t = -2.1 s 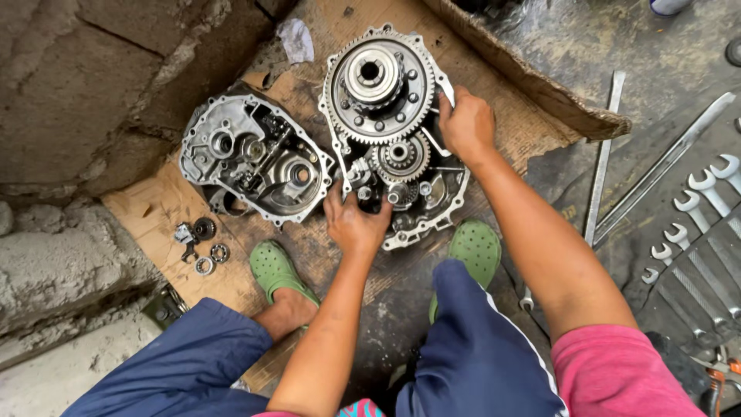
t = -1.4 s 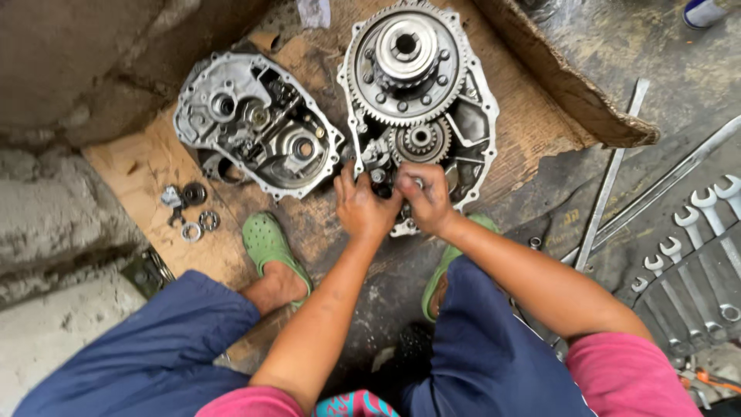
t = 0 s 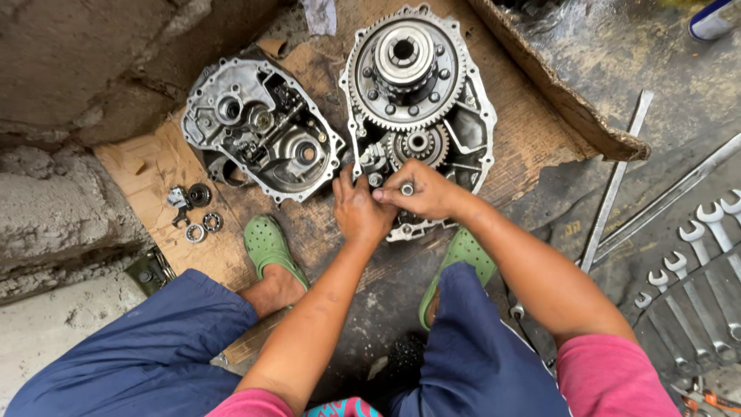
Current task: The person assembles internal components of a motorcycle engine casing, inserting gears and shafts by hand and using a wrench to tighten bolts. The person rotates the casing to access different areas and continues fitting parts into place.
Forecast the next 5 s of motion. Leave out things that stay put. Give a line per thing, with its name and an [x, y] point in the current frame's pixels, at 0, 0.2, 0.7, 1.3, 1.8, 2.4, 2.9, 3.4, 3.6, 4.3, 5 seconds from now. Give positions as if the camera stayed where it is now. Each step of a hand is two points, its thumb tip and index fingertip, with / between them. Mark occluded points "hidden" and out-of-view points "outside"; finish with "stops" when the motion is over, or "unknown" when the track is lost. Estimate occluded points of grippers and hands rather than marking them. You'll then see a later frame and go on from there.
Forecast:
steel gear shaft: [408, 190] [408, 193] [408, 189] [411, 191] [417, 192] [421, 190] [422, 187] [423, 191] [422, 188] [414, 190] [398, 194]
left hand: [387, 194]/[368, 183] [389, 187]/[368, 182] [387, 195]/[368, 182] [395, 195]/[369, 184] [396, 195]/[364, 182] [374, 196]/[368, 191] [378, 193]/[373, 187] [364, 185]/[358, 179] [365, 169]/[360, 165] [364, 167]/[360, 164] [373, 174]/[370, 155]
right hand: [381, 195]/[386, 202] [383, 173]/[392, 194] [379, 192]/[383, 198] [407, 179]/[405, 197] [412, 183]/[409, 201] [414, 182]/[417, 200] [414, 181]/[422, 199] [414, 182]/[421, 200] [414, 179]/[420, 198] [410, 182]/[415, 199] [402, 186]/[410, 199]

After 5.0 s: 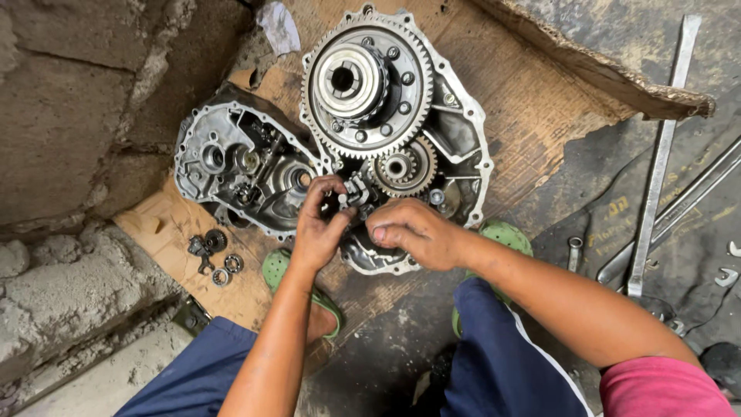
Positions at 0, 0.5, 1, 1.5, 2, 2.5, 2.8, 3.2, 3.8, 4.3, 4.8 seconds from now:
engine casing half with large ring gear: [394, 144] [390, 153] [372, 157] [376, 158] [383, 156] [402, 157] [406, 165] [392, 195] [404, 182] [419, 171] [409, 185]
steel gear shaft: [384, 226] [391, 236] [374, 231] [375, 242] [383, 227] [365, 234] [367, 242] [392, 271] [362, 251] [378, 239] [378, 256]
left hand: [352, 210]/[343, 191] [346, 202]/[323, 187] [361, 192]/[348, 185] [358, 192]/[344, 182] [357, 192]/[344, 186] [342, 191]/[333, 176] [347, 193]/[335, 187] [360, 232]/[345, 236] [346, 206]/[332, 196] [352, 193]/[335, 192] [350, 214]/[334, 209]
right hand: [373, 234]/[391, 239] [384, 237]/[394, 249] [361, 199]/[369, 225] [343, 204]/[358, 234] [359, 192]/[364, 219] [350, 211]/[345, 228] [352, 217]/[355, 237] [383, 245]/[392, 270] [344, 230]/[346, 247] [363, 207]/[365, 229] [357, 230]/[355, 247]

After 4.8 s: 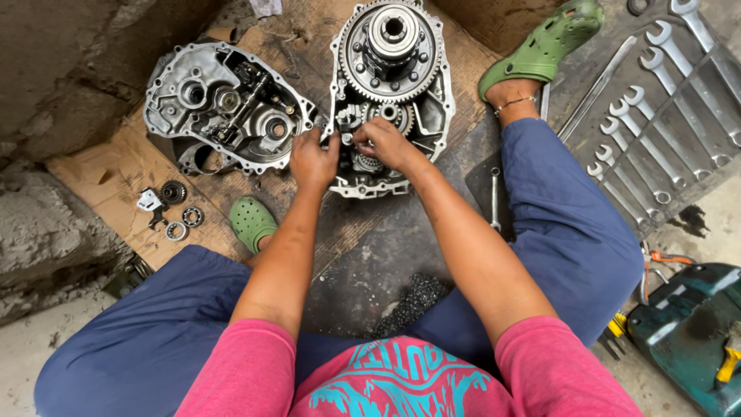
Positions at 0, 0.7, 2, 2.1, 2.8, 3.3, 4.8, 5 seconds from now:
engine casing half with large ring gear: [390, 98] [388, 97] [390, 123] [390, 123] [388, 118] [388, 127] stops
left hand: [337, 132]/[320, 132] [336, 133]/[321, 138] [352, 151]/[321, 130] [352, 154]/[320, 130] [357, 166]/[314, 132] [357, 165]/[315, 125] [361, 159]/[318, 124] [361, 159]/[315, 120]
right hand: [352, 126]/[349, 142] [357, 125]/[353, 144] [350, 122]/[348, 140] [349, 125]/[349, 142] [345, 123]/[345, 142] [346, 120]/[345, 140] [351, 110]/[349, 133] [351, 109]/[350, 130]

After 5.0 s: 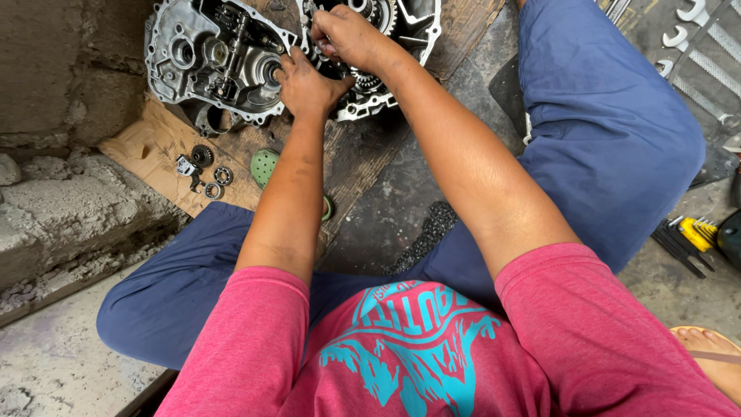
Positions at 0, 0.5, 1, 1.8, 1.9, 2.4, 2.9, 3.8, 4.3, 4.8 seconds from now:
engine casing half with large ring gear: [369, 28] [373, 30] [374, 31] [370, 17] [368, 20] [365, 9] outside outside [365, 6] outside
left hand: [351, 82]/[291, 47] [349, 74]/[295, 45] [350, 73]/[295, 43] [352, 82]/[296, 56] [353, 88]/[299, 64] [351, 85]/[300, 64] [349, 84]/[297, 61] [351, 84]/[297, 62] [349, 84]/[299, 63] [337, 53]/[291, 44]
right hand: [305, 18]/[312, 46] outside/[311, 24] outside/[311, 20] [312, 26]/[319, 50] [315, 43]/[321, 64] [314, 42]/[322, 68] [315, 42]/[321, 64] [318, 44]/[326, 65] [320, 43]/[325, 61] [306, 6]/[315, 33]

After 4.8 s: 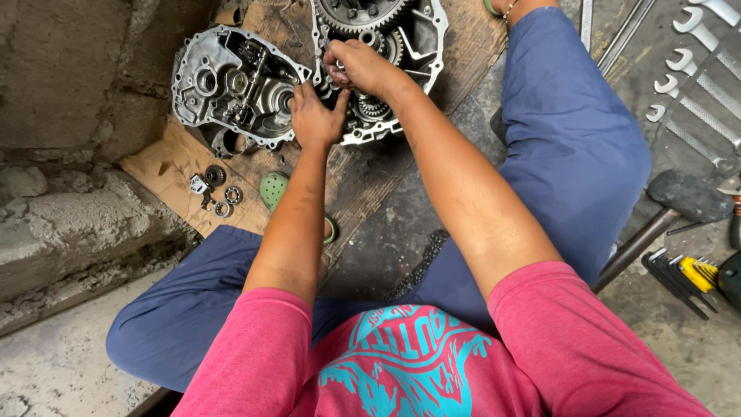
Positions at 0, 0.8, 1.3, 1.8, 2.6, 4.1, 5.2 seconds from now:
engine casing half with large ring gear: [379, 42] [380, 39] [376, 35] [374, 32] [376, 40] [361, 47] [371, 48]
steel gear shaft: [354, 83] [356, 64] [357, 56] [358, 71] [357, 69] [385, 104] [384, 108]
left hand: [349, 89]/[308, 80] [352, 93]/[301, 70] [355, 84]/[302, 64] [353, 96]/[307, 78] [352, 93]/[309, 81] [360, 123]/[325, 108] [347, 126]/[328, 111]
right hand: [323, 50]/[330, 73] [328, 3]/[331, 37] outside/[329, 18] [323, 15]/[330, 45] [321, 17]/[330, 45] [367, 63]/[380, 105] [368, 74]/[377, 109]

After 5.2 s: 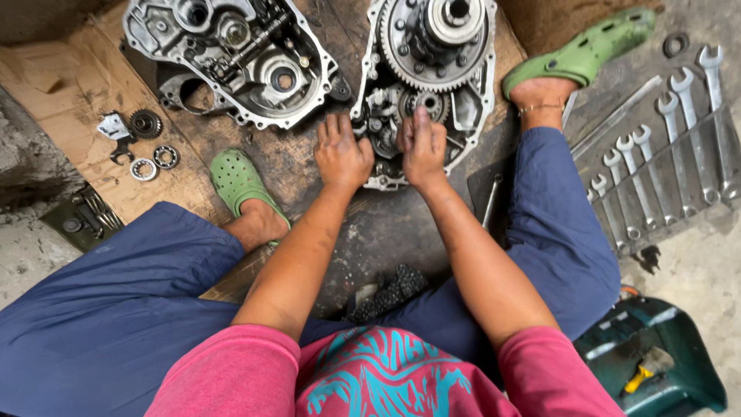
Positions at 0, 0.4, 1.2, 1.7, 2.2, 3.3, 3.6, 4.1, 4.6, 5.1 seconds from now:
left hand: [362, 140]/[346, 115] [360, 139]/[344, 116] [361, 138]/[344, 111] [361, 136]/[344, 110] [360, 134]/[343, 107] [360, 134]/[342, 105] [362, 135]/[342, 106] [375, 126]/[341, 108] [371, 128]/[339, 107] [374, 133]/[338, 97]
right hand: [420, 110]/[410, 143] [419, 108]/[408, 139] [405, 110]/[408, 143] [405, 105]/[409, 139] [506, 77]/[480, 89] [426, 110]/[433, 90] [455, 58]/[450, 60] [429, 59]/[393, 82] [419, 72]/[390, 109] [380, 93]/[389, 133]

